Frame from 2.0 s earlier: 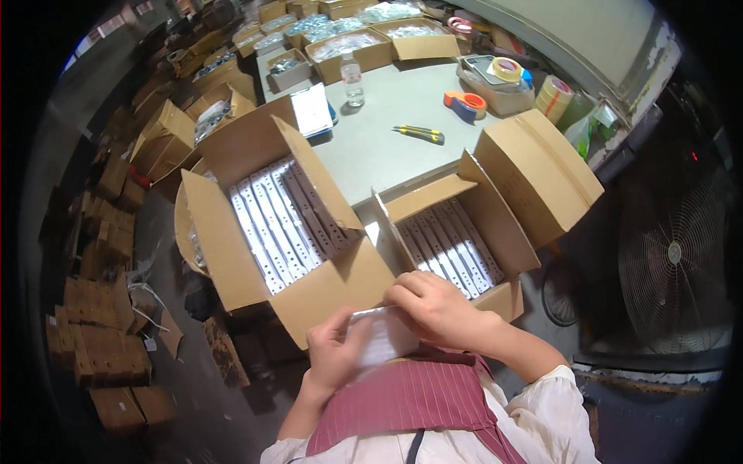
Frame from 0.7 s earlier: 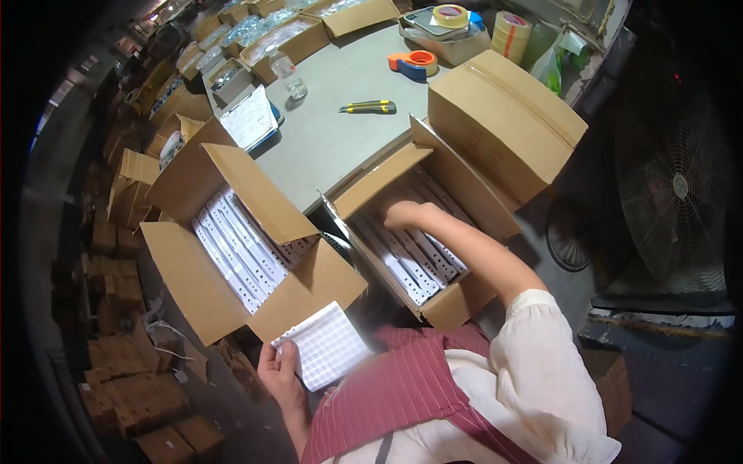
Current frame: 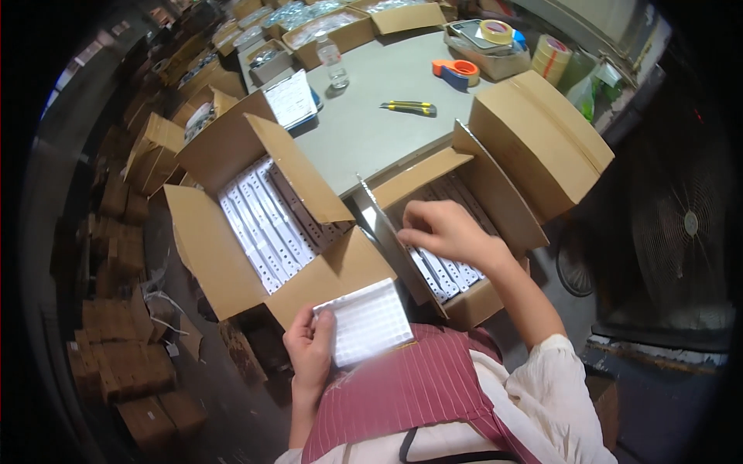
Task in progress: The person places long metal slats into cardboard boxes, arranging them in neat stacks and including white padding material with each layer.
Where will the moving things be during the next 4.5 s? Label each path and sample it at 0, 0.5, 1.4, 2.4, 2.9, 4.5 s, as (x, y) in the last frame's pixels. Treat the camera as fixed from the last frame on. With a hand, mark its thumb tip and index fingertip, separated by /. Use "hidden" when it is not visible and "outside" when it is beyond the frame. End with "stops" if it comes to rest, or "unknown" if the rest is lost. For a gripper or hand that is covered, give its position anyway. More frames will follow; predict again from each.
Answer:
white sticker sheet: (366, 322) (374, 335) (355, 332) (345, 325) (400, 343) (350, 327)
left hand: (327, 314)/(328, 302) (352, 309)/(355, 300) (316, 322)/(319, 311) (316, 321)/(321, 308) (376, 311)/(379, 302) (313, 328)/(317, 314)
right hand: (404, 238)/(416, 229) (377, 304)/(370, 292) (429, 205)/(424, 196) (439, 217)/(438, 209) (390, 307)/(390, 293) (440, 196)/(449, 193)

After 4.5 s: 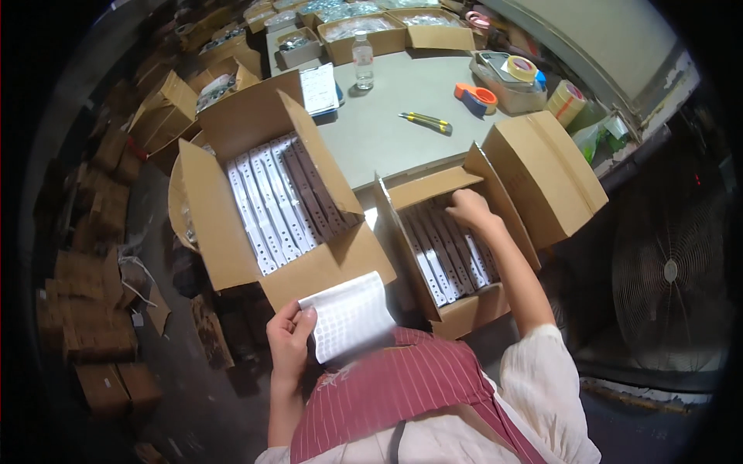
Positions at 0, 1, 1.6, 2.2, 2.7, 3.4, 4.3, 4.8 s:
white sticker sheet: (348, 317) (376, 307) (378, 331) (382, 323) (339, 317) (316, 329) stops
left hand: (312, 311)/(316, 298) (351, 311)/(349, 292) (361, 311)/(357, 296) (363, 299)/(359, 293) (322, 296)/(322, 288) (291, 312)/(292, 312) stops
right hand: (448, 208)/(456, 208) (403, 300)/(399, 284) (399, 304)/(398, 288) (426, 286)/(420, 275) (479, 219)/(473, 206) (473, 208)/(467, 205) (471, 204)/(461, 192) (474, 202)/(462, 190)

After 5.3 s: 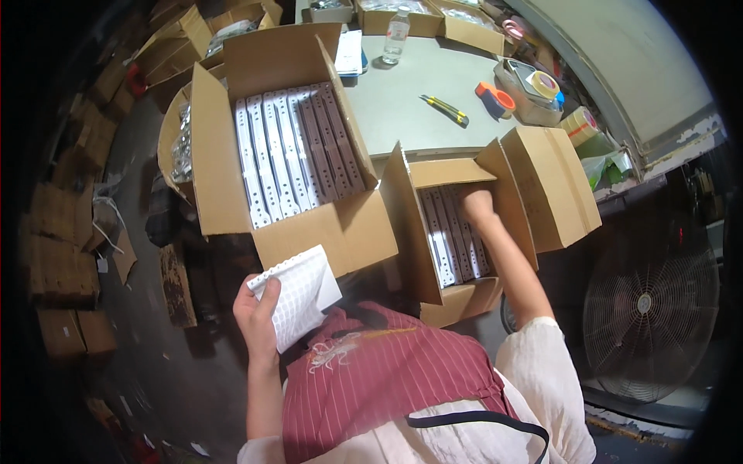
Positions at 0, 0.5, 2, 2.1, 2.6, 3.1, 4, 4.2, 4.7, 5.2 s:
white sticker sheet: (300, 296) (297, 290) (294, 294) (291, 297) (269, 306) (277, 297) (247, 281) (255, 275) (209, 307) (217, 297)
bundle of white metal slats: hidden (473, 235) (461, 226) (463, 226) (464, 220) (464, 220) (499, 241) (452, 209) (308, 124) (319, 131)
left hand: (273, 280)/(275, 281) (269, 276)/(271, 275) (267, 285)/(270, 284) (263, 290)/(265, 289) (245, 303)/(247, 301) (248, 292)/(250, 291) (222, 280)/(226, 280) (225, 270)/(230, 272) (184, 311)/(190, 308) (188, 303)/(195, 296)
right hand: (463, 196)/(463, 188) (412, 261)/(404, 245) (456, 264)/(475, 229) (454, 263)/(472, 233) (455, 258)/(479, 228) (459, 254)/(477, 232) (498, 297)/(492, 267) (453, 334)/(438, 248) (311, 162)/(328, 155) (332, 150)/(348, 138)

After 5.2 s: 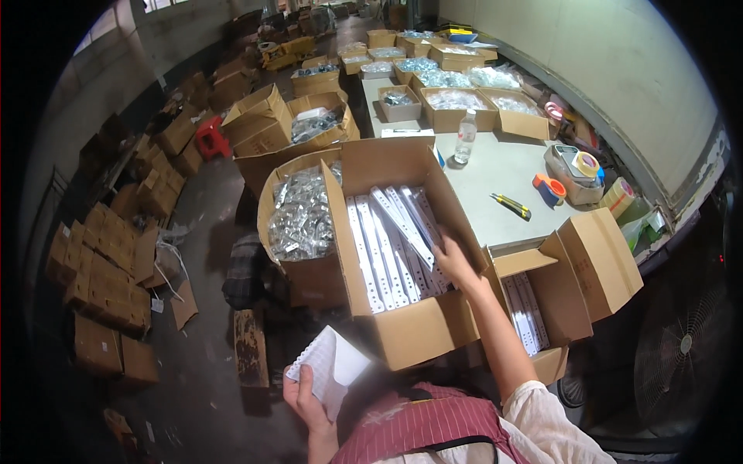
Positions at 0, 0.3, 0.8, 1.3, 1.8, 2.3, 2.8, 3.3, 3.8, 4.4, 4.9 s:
white sticker sheet: (331, 365) (329, 370) (336, 373) (337, 373) (334, 375) (346, 362) (355, 362) (364, 358) (371, 361) (333, 377) (347, 373)
bundle of white metal slats: (414, 232) (413, 231) (414, 236) (420, 235) (435, 238) stops
bundle of white metal slats: hidden hidden hidden hidden hidden (529, 308) (519, 311) (533, 311) (420, 254) (402, 239) (403, 239)
left hand: (302, 368)/(307, 363) (301, 369)/(305, 367) (304, 372)/(309, 369) (304, 371)/(308, 368) (305, 373)/(309, 366) (335, 396)/(322, 374) (356, 403)/(319, 376) (339, 366)/(341, 354) (344, 355)/(347, 354) (304, 378)/(308, 370) (315, 368)/(320, 360)
right hand: (426, 249)/(437, 238) (437, 251)/(434, 231) (431, 251)/(431, 247) (426, 254)/(418, 242) (466, 332)/(455, 322) (499, 343)/(522, 319) (515, 332)/(529, 319) (534, 343)/(540, 335) (425, 287)/(424, 267) (377, 277)/(398, 237) (391, 281)/(399, 247)

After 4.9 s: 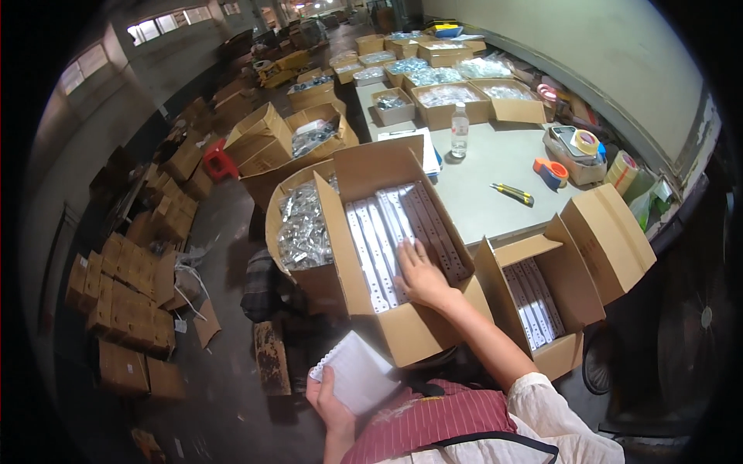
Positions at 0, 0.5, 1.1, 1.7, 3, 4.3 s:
white sticker sheet: (358, 371) (364, 365) (362, 366) (372, 355) (388, 362) (336, 382)
bundle of white metal slats: hidden hidden (529, 306) (515, 312) (410, 271) (389, 248)
left hand: (326, 368)/(331, 360) (336, 360)/(341, 352) (337, 360)/(343, 351) (363, 381)/(330, 355) (362, 359)/(365, 354) (308, 380)/(314, 369)
right hand: (399, 279)/(404, 246) (403, 270)/(400, 261) (530, 308)/(542, 293) (503, 336)/(521, 314) (429, 296)/(429, 304) (521, 279)/(515, 273)

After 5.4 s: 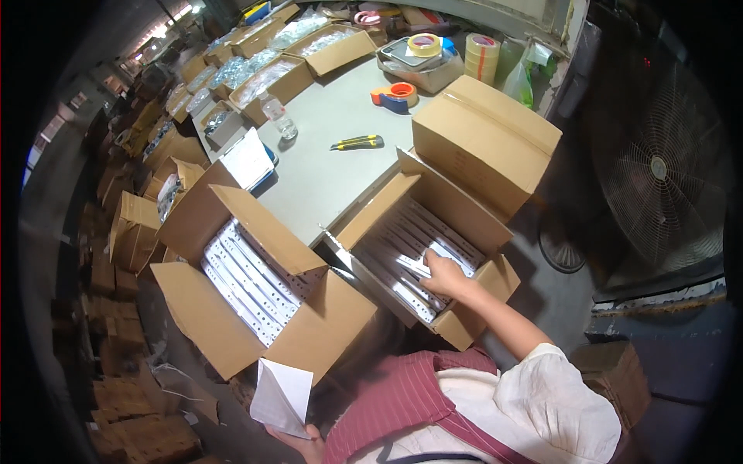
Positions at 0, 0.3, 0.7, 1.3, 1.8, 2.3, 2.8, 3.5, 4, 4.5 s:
white sticker sheet: (282, 397) (275, 401) (293, 385) (285, 416) (286, 415) (294, 417) (327, 390) (373, 365) (371, 362) (331, 359)
bundle of white metal slats: (416, 264) (410, 240) (319, 306) (223, 299) (226, 301) stops
left hand: (308, 423)/(263, 420) (300, 425)/(267, 417) (268, 394)/(269, 378) (269, 429)/(267, 418) (265, 425)/(263, 412) (276, 417)/(278, 416) (290, 388)/(292, 377) (346, 349)/(348, 341) (350, 346)/(345, 341) (296, 351)/(293, 341)
right hand: (427, 278)/(432, 262) (447, 280)/(443, 268) (372, 346)/(356, 312) (244, 320)/(243, 311) (253, 320)/(237, 305) (279, 386)/(275, 374) (338, 364)/(334, 351) (385, 335)/(382, 323) (388, 322)/(382, 316) (398, 247)/(396, 238)

